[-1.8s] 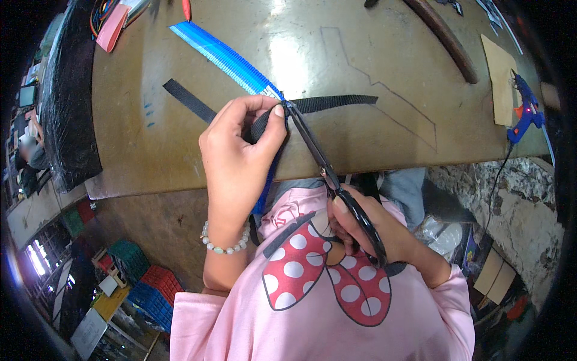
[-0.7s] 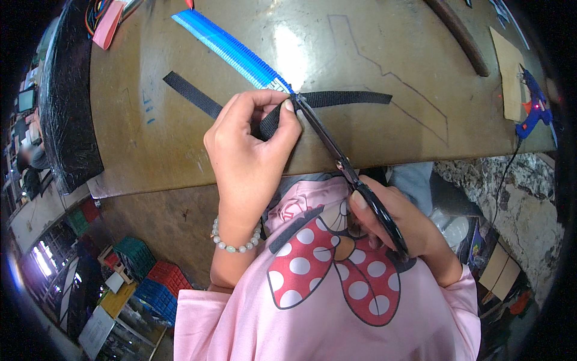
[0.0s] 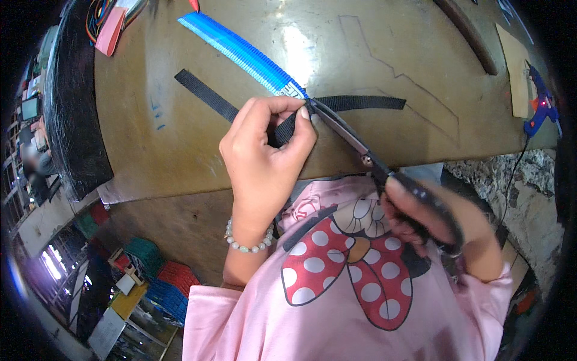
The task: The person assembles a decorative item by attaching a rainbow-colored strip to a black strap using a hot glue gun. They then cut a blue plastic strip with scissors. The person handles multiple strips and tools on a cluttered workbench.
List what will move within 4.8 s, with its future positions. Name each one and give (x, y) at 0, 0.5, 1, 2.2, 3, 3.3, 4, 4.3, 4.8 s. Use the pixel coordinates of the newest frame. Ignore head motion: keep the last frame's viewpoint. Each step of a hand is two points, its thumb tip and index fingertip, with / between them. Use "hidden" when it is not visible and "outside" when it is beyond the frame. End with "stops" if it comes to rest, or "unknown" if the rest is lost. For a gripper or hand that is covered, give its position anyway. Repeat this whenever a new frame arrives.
black-handled scissors: (377, 165) (382, 160) (391, 83) (395, 197) (395, 188) (395, 192) (410, 191) (418, 187) (477, 136)
blue and black webbing strap assembly: (291, 91) (289, 93) (329, 111) (328, 108) (330, 106) (331, 107) (338, 116) (341, 120) (335, 118)
left hand: (300, 115)/(292, 105) (299, 117)/(292, 109) (323, 140)/(315, 127) (342, 131)/(331, 135) (341, 131)/(327, 135) (342, 132)/(329, 135) (344, 144)/(335, 141) (344, 148)/(339, 142) (344, 148)/(333, 145)
right hand: (380, 178)/(392, 223) (386, 176)/(417, 225) (360, 139)/(379, 108) (395, 237)/(391, 236) (392, 234)/(391, 221) (390, 237)/(390, 221) (415, 222)/(412, 231) (427, 210)/(438, 238) (428, 192)/(433, 178)

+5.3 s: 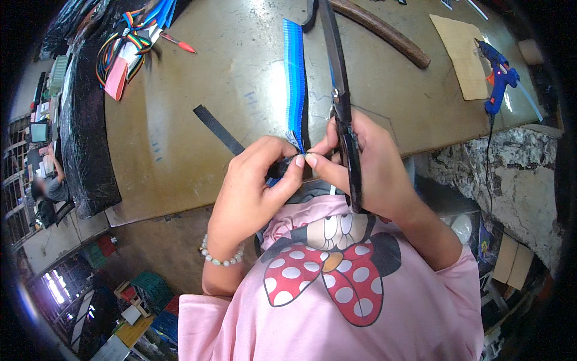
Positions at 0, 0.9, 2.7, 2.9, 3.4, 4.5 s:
black-handled scissors: (342, 104) (354, 197) stops
left hand: (297, 165)/(287, 161) (302, 151)/(294, 151) (301, 151)/(292, 151) (302, 150)/(294, 150) (300, 151)/(292, 152) (296, 156)/(287, 154)
right hand: (312, 157)/(325, 140) (350, 221)/(361, 227) (351, 222)/(371, 232) (350, 221)/(372, 233) (345, 218)/(368, 238) (348, 218)/(370, 230)

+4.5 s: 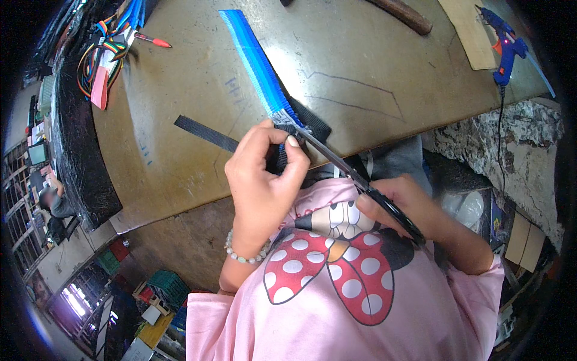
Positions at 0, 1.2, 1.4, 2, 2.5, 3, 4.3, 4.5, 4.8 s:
black-handled scissors: (359, 180) (356, 184) (355, 181) (358, 184) (360, 179) (355, 186) (359, 181) (422, 89) (312, 61)
blue and black webbing strap assembly: (282, 116) (276, 113) (276, 113) (279, 115) (283, 117) (275, 110) (276, 110) (276, 106) (290, 115)
left hand: (291, 142)/(280, 142) (284, 134)/(280, 140) (284, 134)/(281, 140) (288, 138)/(281, 143) (288, 141)/(280, 145) (284, 133)/(276, 139) (283, 135)/(275, 140) (285, 130)/(279, 134) (296, 138)/(286, 141)
right hand: (353, 207)/(379, 217) (356, 223)/(366, 215) (352, 218)/(363, 213) (352, 206)/(366, 215) (355, 203)/(378, 221) (349, 213)/(368, 218) (355, 209)/(376, 214) (359, 144)/(370, 134) (304, 126)/(313, 98)

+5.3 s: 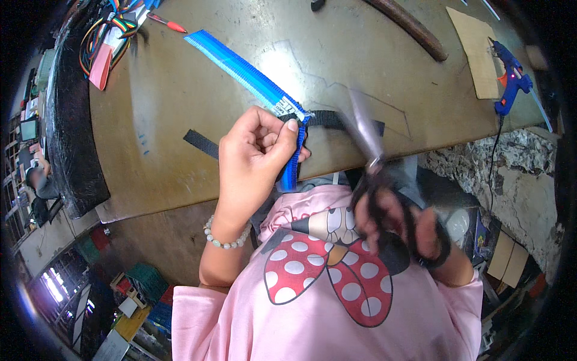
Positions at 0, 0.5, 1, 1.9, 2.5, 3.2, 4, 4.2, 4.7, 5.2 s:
black-handled scissors: (375, 170) (350, 186) (350, 187) (377, 171) (386, 62) (357, 190) (357, 179) (355, 180) (360, 191) (354, 189)
blue and black webbing strap assembly: (288, 106) (285, 107) (283, 109) (285, 107) (297, 123) (288, 108) stops
left hand: (293, 122)/(282, 134) (294, 122)/(285, 134) (295, 126)/(281, 137) (292, 128)/(281, 134) (307, 146)/(293, 147) (298, 125)/(285, 132) (298, 132)/(282, 137) (298, 133)/(282, 138) (296, 130)/(282, 135) (296, 126)/(281, 133)
right hand: (425, 185)/(363, 211) (366, 212)/(359, 244) (353, 221)/(357, 233) (364, 217)/(373, 205) (328, 134)/(348, 116) (362, 223)/(360, 224) (356, 208)/(365, 217) (348, 204)/(368, 218) (356, 216)/(359, 217) (352, 210)/(350, 222)

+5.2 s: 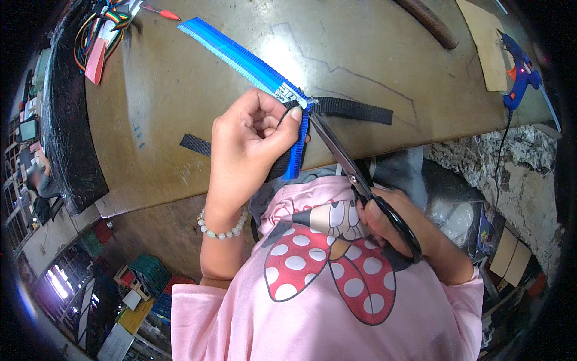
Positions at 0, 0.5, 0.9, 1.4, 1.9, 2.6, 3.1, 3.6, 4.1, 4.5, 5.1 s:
black-handled scissors: (358, 180) (356, 177) (359, 171) (435, 131) (346, 73) (357, 179) (352, 185) (353, 185) (352, 180) (359, 181) (358, 179)
blue and black webbing strap assembly: (288, 94) (288, 93) (289, 93) (290, 94) (303, 114) (285, 106) (283, 107) (283, 108) (282, 112) (287, 109) (284, 114)
left hand: (297, 113)/(281, 121) (295, 114)/(281, 119) (298, 117)/(282, 123) (298, 118)/(285, 118) (306, 140)/(288, 140) (288, 125)/(263, 136) (287, 126)/(264, 136) (287, 127)/(264, 139) (286, 133)/(262, 142) (287, 130)/(273, 124) (285, 133)/(261, 123)
right hand: (355, 204)/(353, 215) (352, 199)/(356, 214) (352, 193)/(363, 212) (391, 171)/(397, 168) (320, 131)/(335, 110) (359, 207)/(351, 221) (366, 213)/(356, 222) (362, 210)/(357, 222) (348, 205)/(355, 218) (354, 215)/(359, 208) (354, 206)/(361, 207)

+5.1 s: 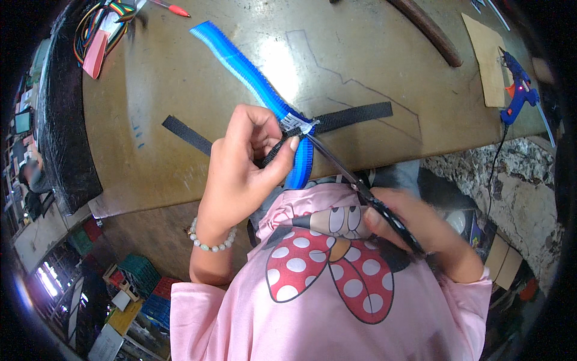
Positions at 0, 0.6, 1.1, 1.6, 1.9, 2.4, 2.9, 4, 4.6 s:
black-handled scissors: (362, 189) (387, 168) (355, 70) (403, 77) (412, 84) (352, 181) (351, 178) (381, 175) (360, 191)
blue and black webbing strap assembly: (293, 123) (294, 121) (312, 122) (315, 109) (319, 107) (306, 99) (307, 97) (325, 121) (316, 112)
left hand: (293, 141)/(269, 130) (290, 138)/(267, 120) (304, 146)/(294, 127) (292, 128)/(278, 127) (303, 121)/(290, 116) (297, 118)/(286, 113) (298, 118)/(287, 113) (313, 139)/(305, 129) (305, 131)/(297, 131)
right hand: (360, 215)/(362, 215) (377, 187)/(435, 216) (327, 148)/(337, 123) (324, 131)/(349, 121) (369, 119)/(357, 124) (349, 221)/(352, 216) (346, 219)/(355, 218) (362, 216)/(366, 215) (363, 227)/(365, 230)

